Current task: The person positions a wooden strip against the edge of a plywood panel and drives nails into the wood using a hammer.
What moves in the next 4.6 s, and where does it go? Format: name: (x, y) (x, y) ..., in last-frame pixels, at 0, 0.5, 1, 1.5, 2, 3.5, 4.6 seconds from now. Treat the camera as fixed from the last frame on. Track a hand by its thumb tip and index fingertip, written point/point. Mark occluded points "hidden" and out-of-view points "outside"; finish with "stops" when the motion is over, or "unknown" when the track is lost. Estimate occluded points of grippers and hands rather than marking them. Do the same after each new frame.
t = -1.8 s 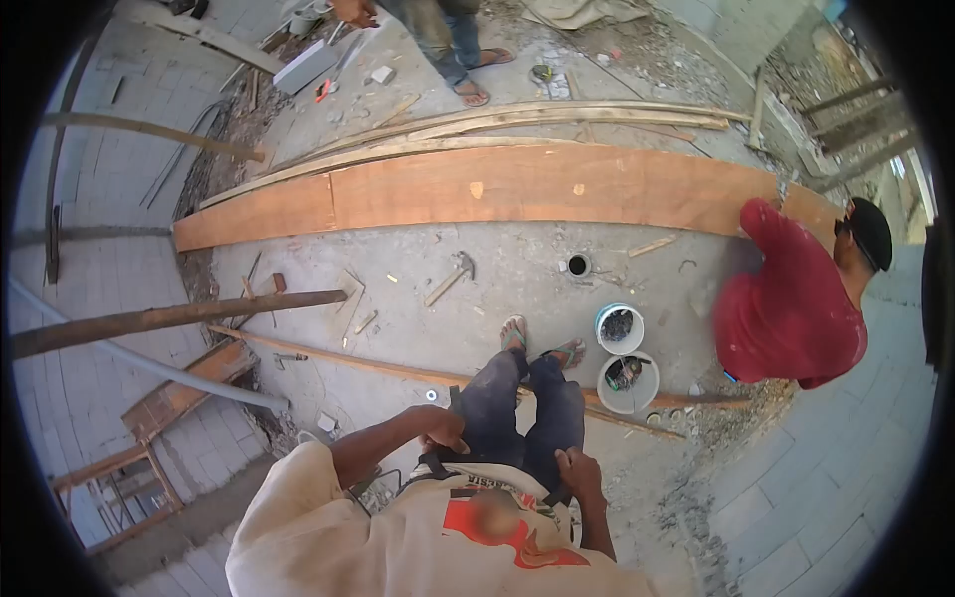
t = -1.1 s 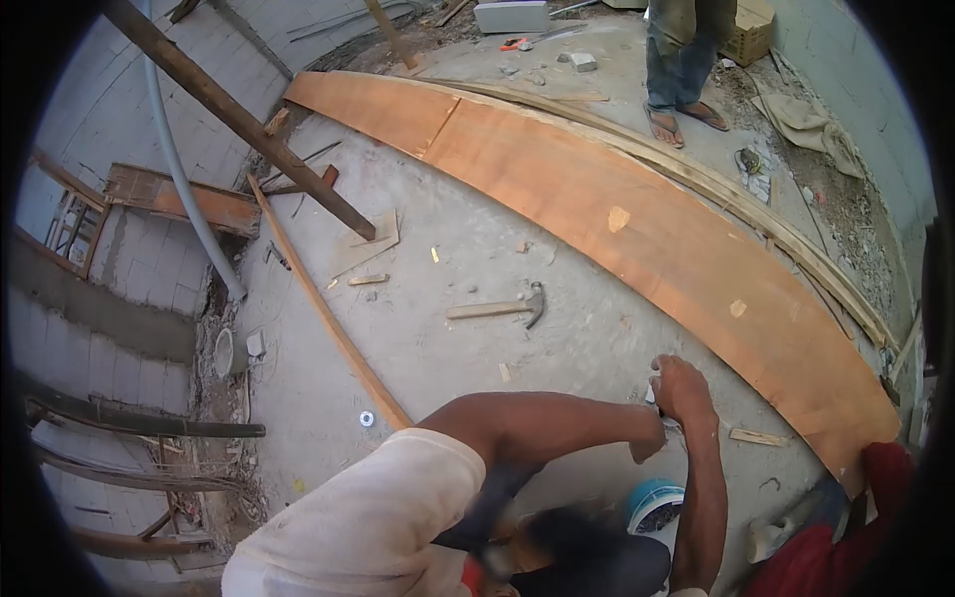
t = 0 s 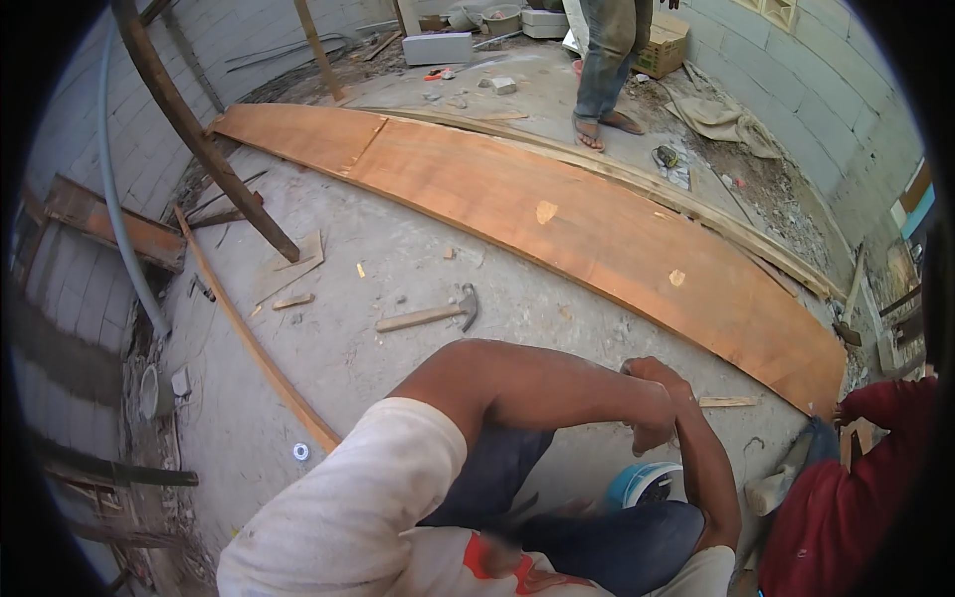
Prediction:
long orange plywood panel: (575, 221) (575, 221) (575, 221) (575, 221) (575, 221) (564, 259) (562, 256)
left hand: (634, 453)/(640, 435) (641, 416)/(637, 400) (646, 388)/(635, 373) (641, 385)/(631, 370) (593, 279)/(577, 287) (507, 360)/(518, 375) (613, 431)/(627, 397)
right hand: (629, 389)/(628, 382) (652, 388)/(652, 384) (662, 398)/(659, 393) (748, 343)/(754, 324) (674, 424)/(674, 415) (704, 291)/(705, 279) outside

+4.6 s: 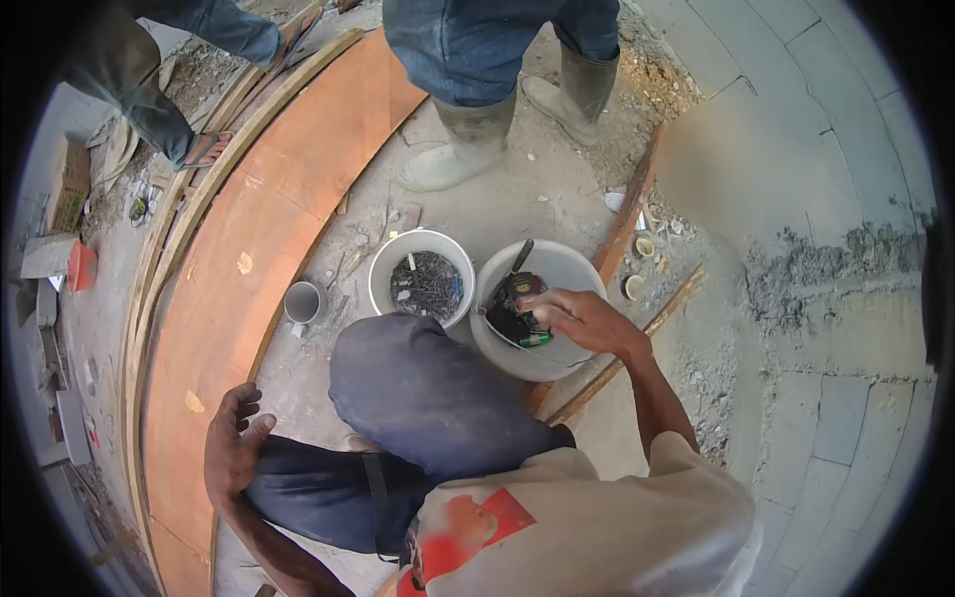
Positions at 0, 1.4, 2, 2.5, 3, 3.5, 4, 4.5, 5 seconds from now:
gray bucket of tools: (537, 310) (712, 231) (687, 240) stops
left hand: (272, 422)/(251, 390) (283, 412)/(257, 387) (301, 322)/(290, 306) (281, 325)/(272, 320) (284, 329)/(282, 317) (292, 327)/(285, 314) (292, 319)/(284, 310) (252, 320)/(242, 311) (255, 315)/(246, 305)
right hand: (540, 308)/(539, 302) (690, 252)/(699, 236) (521, 348)/(527, 324) (522, 340)/(527, 321) (506, 325)/(510, 308) (520, 326)/(523, 311) (530, 336)/(533, 318) (522, 343)/(526, 322) (523, 343)/(526, 322)

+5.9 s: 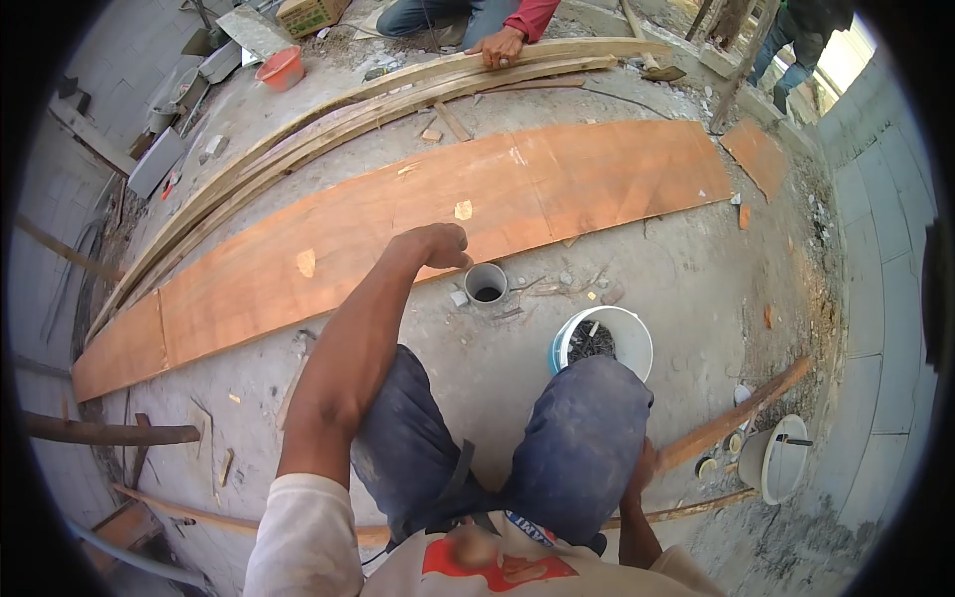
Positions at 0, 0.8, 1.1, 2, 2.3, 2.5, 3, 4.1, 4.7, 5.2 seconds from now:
right hand: (625, 449)/(632, 437) (619, 452)/(632, 439) (617, 453)/(632, 439) (620, 451)/(632, 438) (622, 453)/(635, 439) (622, 453)/(635, 439) (619, 454)/(633, 439) (628, 451)/(634, 439) (619, 455)/(634, 439) (653, 435)/(665, 428)

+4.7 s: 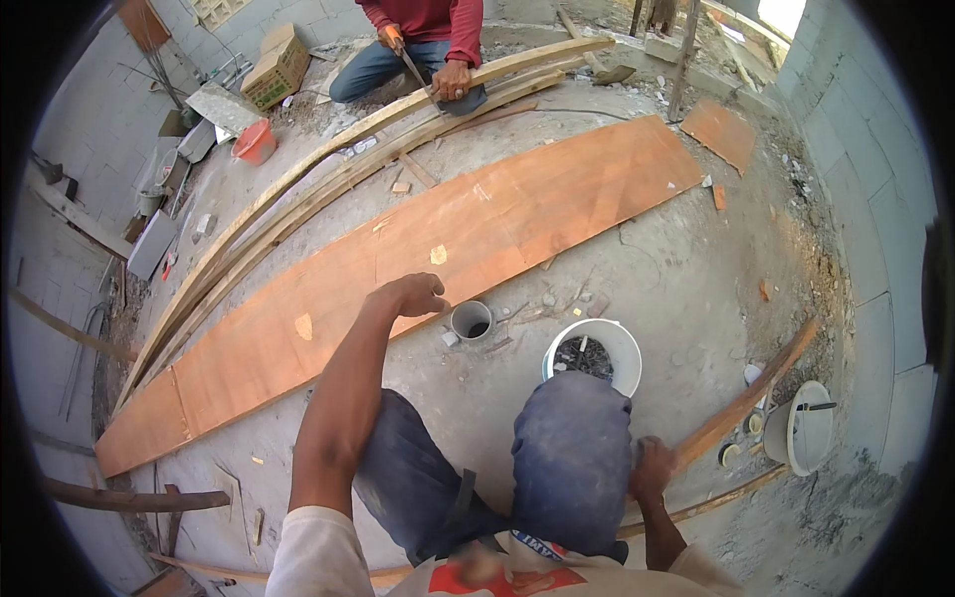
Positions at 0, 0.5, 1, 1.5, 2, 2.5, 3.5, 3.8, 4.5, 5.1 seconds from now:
left hand: (443, 308)/(434, 293) (401, 309)/(388, 294) (484, 334)/(475, 303) (442, 363)/(434, 347) (456, 354)/(450, 342) (453, 359)/(450, 339) (456, 356)/(451, 340) (458, 356)/(452, 340) (460, 353)/(454, 338) (456, 356)/(459, 333)
right hand: (632, 460)/(645, 442) (663, 435)/(675, 425) (665, 440)/(671, 434) (661, 442)/(668, 436) (660, 439)/(667, 435) (661, 437)/(668, 434) (659, 436)/(667, 435) (658, 437)/(666, 435) (657, 436)/(666, 433) (643, 389)/(647, 389)

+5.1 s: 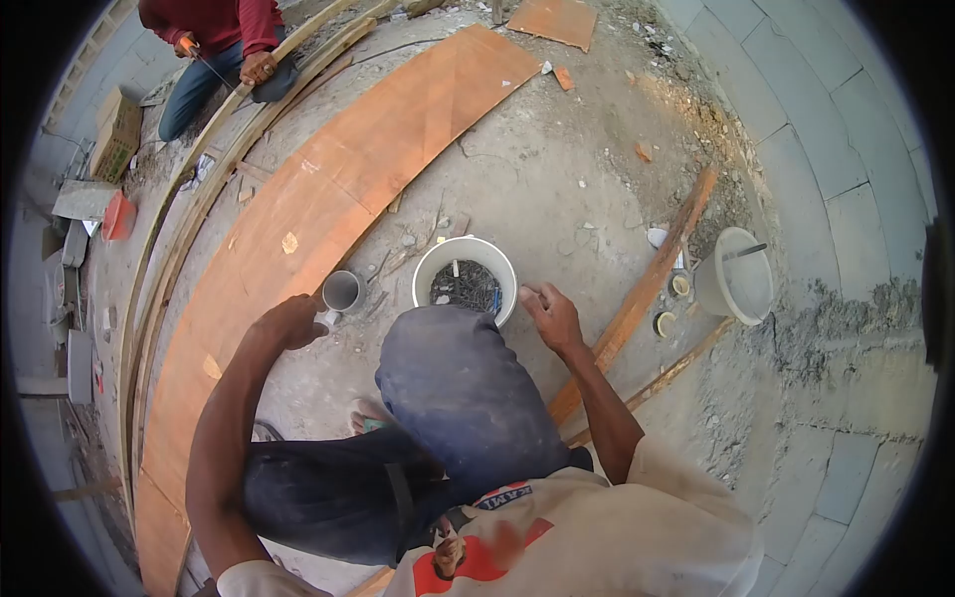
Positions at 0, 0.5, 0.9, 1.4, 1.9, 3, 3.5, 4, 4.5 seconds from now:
claw hammer with wooden handle: hidden hidden hidden (268, 468) (266, 452) (283, 418) (357, 372) (538, 287) (480, 306)
blue and white bucket of nails: (464, 282) (502, 252) (602, 181) (613, 186) stops
left hand: (325, 334)/(322, 310) (313, 320)/(308, 295) (252, 329)/(245, 309) (374, 481)/(360, 476) (281, 467)/(257, 472) (322, 472)/(313, 471) (371, 387)/(370, 363) (328, 363)/(326, 293) (357, 371)/(353, 331)
right hand: (523, 293)/(533, 291) (552, 260)/(546, 263) (627, 194)/(623, 203) (588, 255)/(591, 256) (560, 388)/(564, 371) (500, 353)/(502, 346) (430, 322)/(429, 326) (549, 272)/(561, 255) (576, 343)/(588, 302)

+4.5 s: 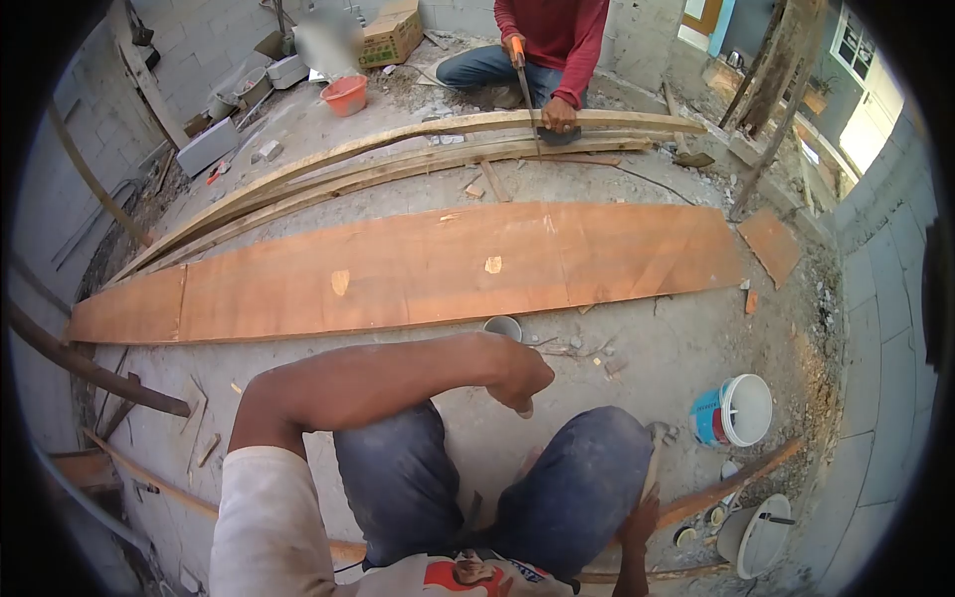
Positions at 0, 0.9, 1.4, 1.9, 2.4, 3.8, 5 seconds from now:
left hand: (525, 416)/(535, 384) (528, 416)/(538, 385) (526, 414)/(536, 383) (524, 413)/(523, 387) (521, 414)/(518, 386) (522, 408)/(524, 382) (591, 240)/(622, 211)

